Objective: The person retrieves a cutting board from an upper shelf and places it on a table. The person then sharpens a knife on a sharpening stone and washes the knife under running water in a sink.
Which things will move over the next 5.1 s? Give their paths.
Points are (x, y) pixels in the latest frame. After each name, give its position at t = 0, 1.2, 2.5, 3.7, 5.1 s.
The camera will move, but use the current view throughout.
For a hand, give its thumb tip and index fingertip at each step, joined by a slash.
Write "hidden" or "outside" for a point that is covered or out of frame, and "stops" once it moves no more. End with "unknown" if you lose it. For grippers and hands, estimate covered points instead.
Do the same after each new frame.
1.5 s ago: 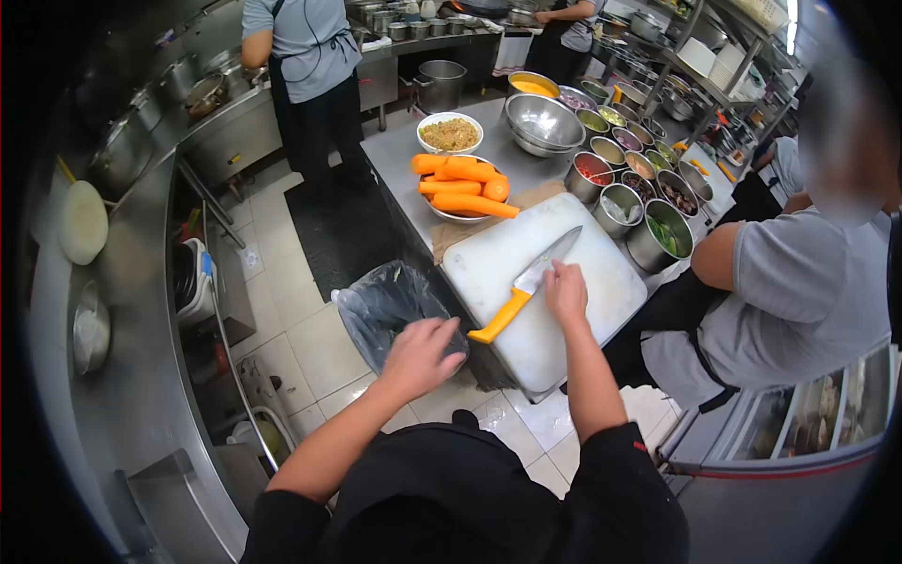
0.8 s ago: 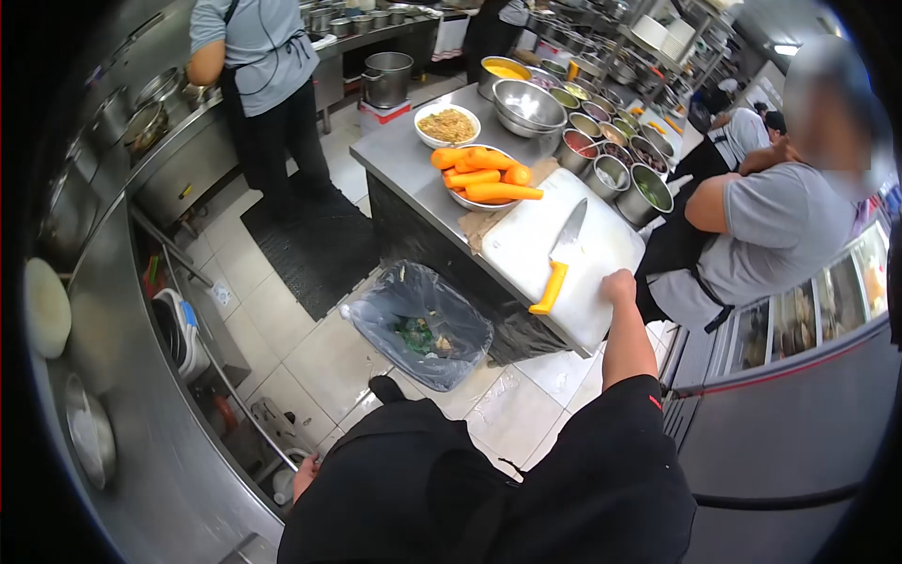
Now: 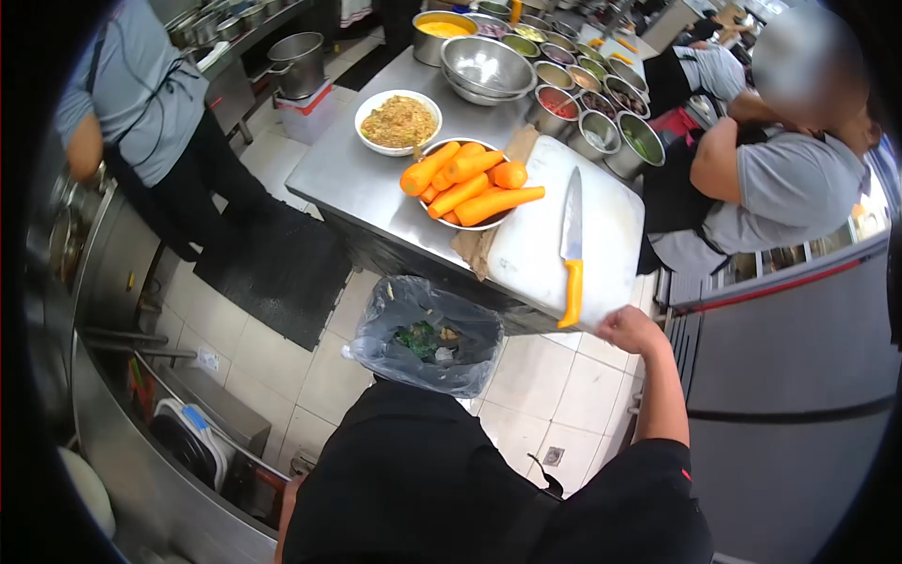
left hand: (315, 475)/(315, 477) (111, 495)/(104, 491) unknown
right hand: (597, 324)/(602, 322) (134, 399)/(125, 388) unknown

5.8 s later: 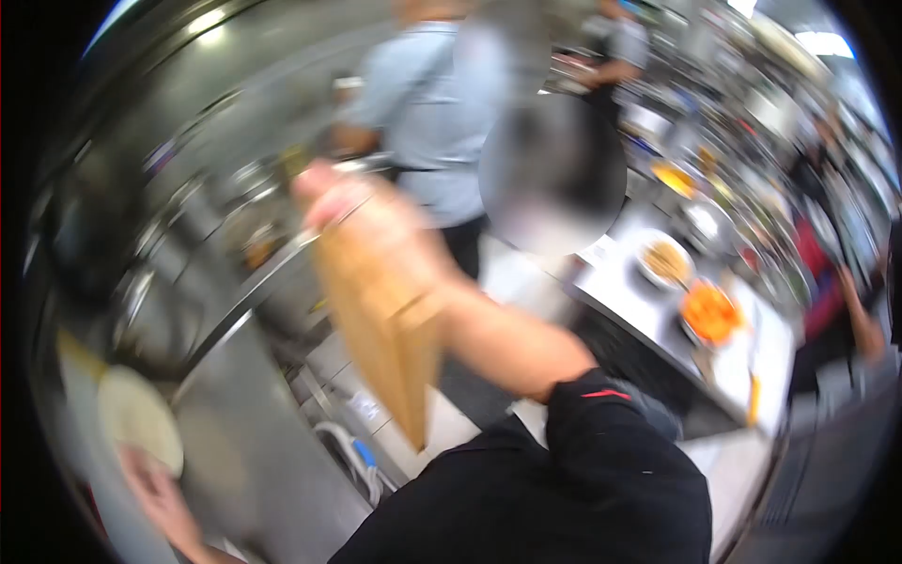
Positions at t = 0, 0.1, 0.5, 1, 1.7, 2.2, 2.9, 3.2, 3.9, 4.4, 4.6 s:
striped wooden cutting board: (378, 321) (408, 388) (617, 371) (758, 422) (776, 441) (757, 367) (742, 370) (738, 375) (755, 359) stops
left hand: (151, 465)/(121, 444) (292, 418)/(266, 381) (565, 394)/(560, 375) (742, 414)/(737, 419) (746, 392)/(744, 370) (734, 385)/(731, 362) (746, 407)/(738, 385) (756, 407)/(741, 387) (760, 395)/(755, 375) (752, 414)/(751, 394) (759, 413)/(759, 392)
right hand: (335, 197)/(311, 221) (383, 278)/(365, 301) (708, 276)/(682, 278) (777, 445)/(772, 438) (799, 453)/(793, 445) (779, 390)/(786, 379) (779, 351)/(786, 338) (775, 341)/(774, 347) (791, 384)/(790, 383) (783, 379)/(791, 366) (781, 383)/(790, 368)

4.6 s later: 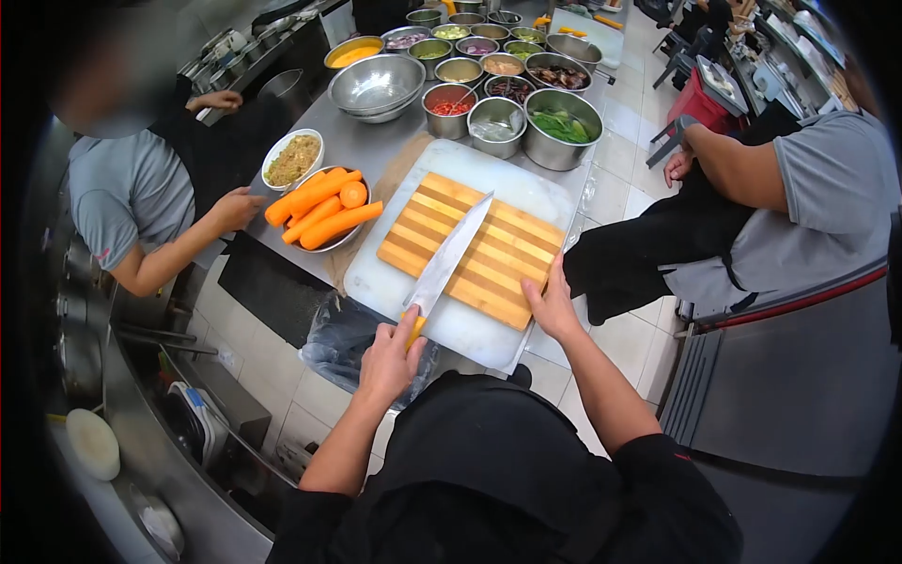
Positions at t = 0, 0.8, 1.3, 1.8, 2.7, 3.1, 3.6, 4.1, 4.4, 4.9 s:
yellow-handled chef's knife: (437, 276) (418, 272) (422, 283) (416, 338) outside outside outside outside outside outside
striped wooden cutting board: (471, 250) (461, 255) (461, 257) (448, 261) (448, 261) hidden hidden hidden hidden hidden
left hand: (423, 343)/(414, 307) (420, 332)/(418, 299) (421, 340)/(421, 308) (407, 395)/(415, 371) outside outside outside outside outside outside
right hand: (525, 283)/(562, 253) (519, 299)/(552, 257) (513, 295)/(550, 252) (439, 267)/(452, 268) (297, 540)/(288, 524) outside outside outside outside outside

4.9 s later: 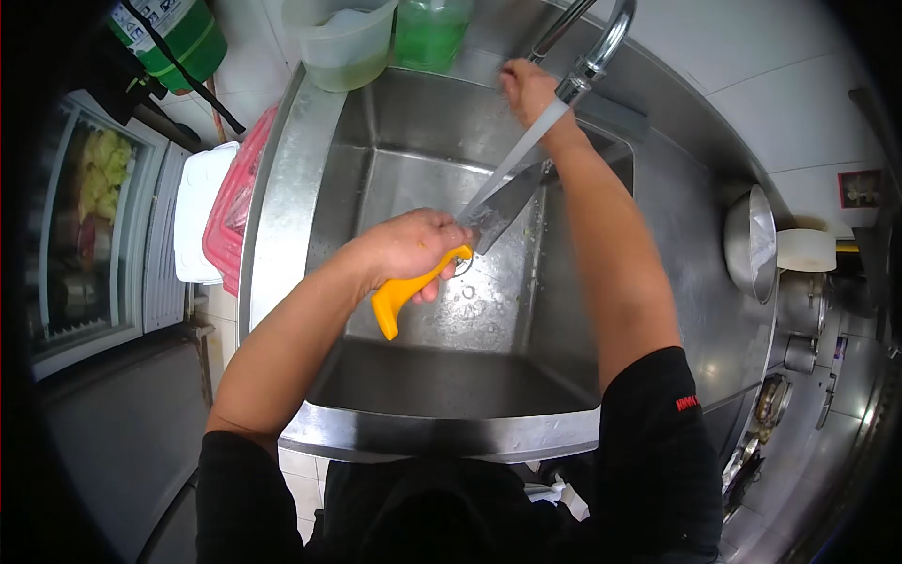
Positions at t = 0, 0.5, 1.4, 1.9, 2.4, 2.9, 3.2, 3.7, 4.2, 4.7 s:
yellow-handled chef's knife: (479, 233) (455, 246) (606, 284) (662, 279) (649, 317) (601, 334) (635, 301) (656, 285) (633, 309) (663, 289)
gray rectangular sharpening stone: (609, 114) (595, 110) (661, 316) (661, 339) stops
left hand: (467, 233)/(459, 251) (447, 258)/(437, 274) (581, 306)/(590, 273) (653, 293)/(659, 268) (640, 325)/(649, 299) (572, 360)/(589, 331) (617, 321)/(627, 292) (645, 301)/(653, 273) (612, 329)/(624, 302) (655, 307)/(656, 278)
right hand: (498, 85)/(508, 69) (595, 135)/(599, 101) (644, 336)/(672, 330) (631, 371)/(650, 360) stops

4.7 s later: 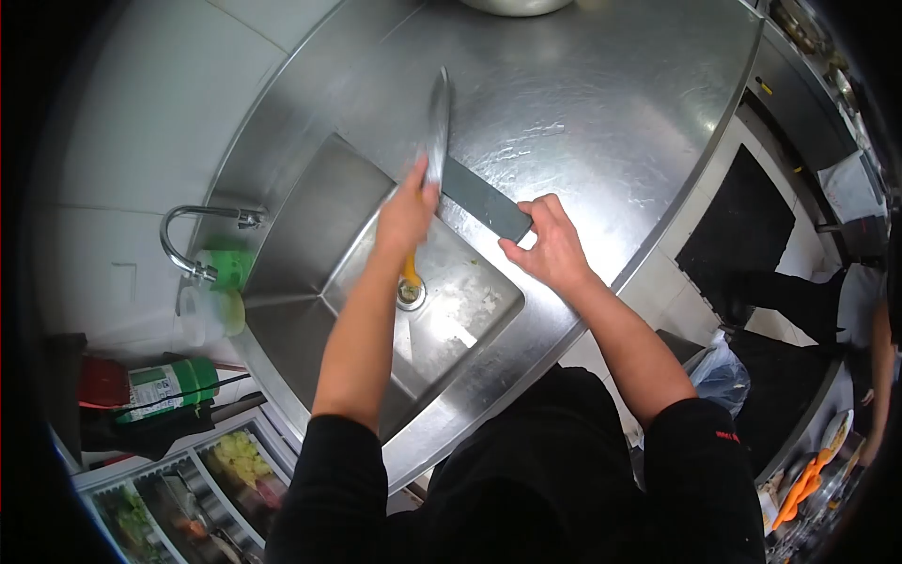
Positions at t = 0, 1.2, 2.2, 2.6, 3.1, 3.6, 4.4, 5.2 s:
yellow-handled chef's knife: (433, 162) (456, 169) (430, 152) (428, 183) (432, 204) (431, 243) (439, 176) (431, 148)
left hand: (438, 186)/(423, 163) (462, 196)/(449, 168) (433, 171)/(418, 151) (424, 214)/(412, 187) (426, 244)/(413, 209) (421, 287)/(411, 249) (441, 198)/(427, 166) (428, 162)/(424, 133)
right hand: (507, 241)/(520, 209) (505, 242)/(521, 207) (505, 247)/(517, 212) (504, 244)/(518, 210) (504, 247)/(517, 213) (505, 244)/(518, 207) (505, 238)/(519, 205) (494, 254)/(516, 219)

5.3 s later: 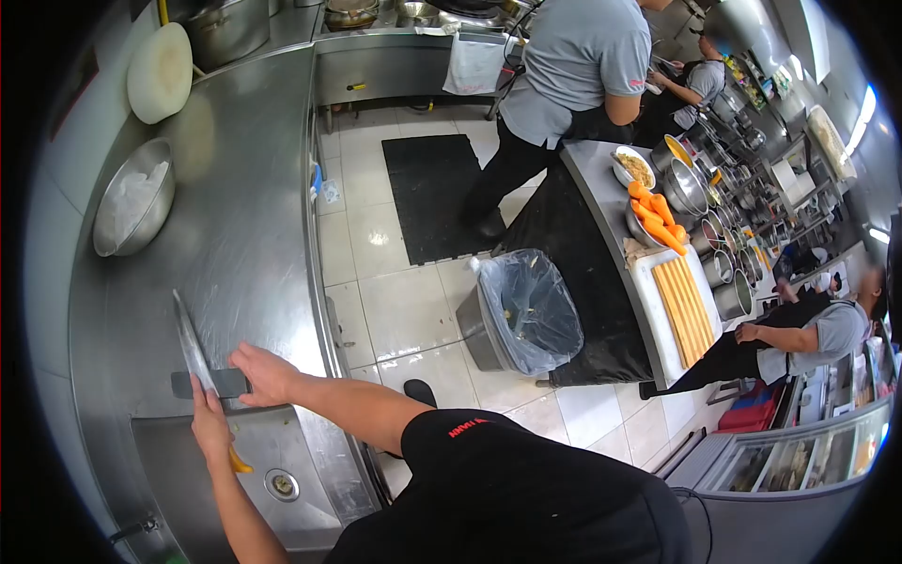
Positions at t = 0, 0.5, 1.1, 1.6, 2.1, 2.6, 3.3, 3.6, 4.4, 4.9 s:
yellow-handled chef's knife: (202, 376) (174, 381) (197, 369) (185, 383) (173, 385) (174, 383) (193, 397) (189, 395) (212, 392) (184, 376)
left hand: (209, 393)/(194, 375) (179, 388)/(165, 374) (200, 387)/(185, 367) (192, 401)/(179, 389) (179, 397)/(165, 386) (181, 396)/(165, 384) (208, 420)/(190, 407) (197, 412)/(180, 399) (224, 410)/(205, 392) (191, 390)/(176, 379)

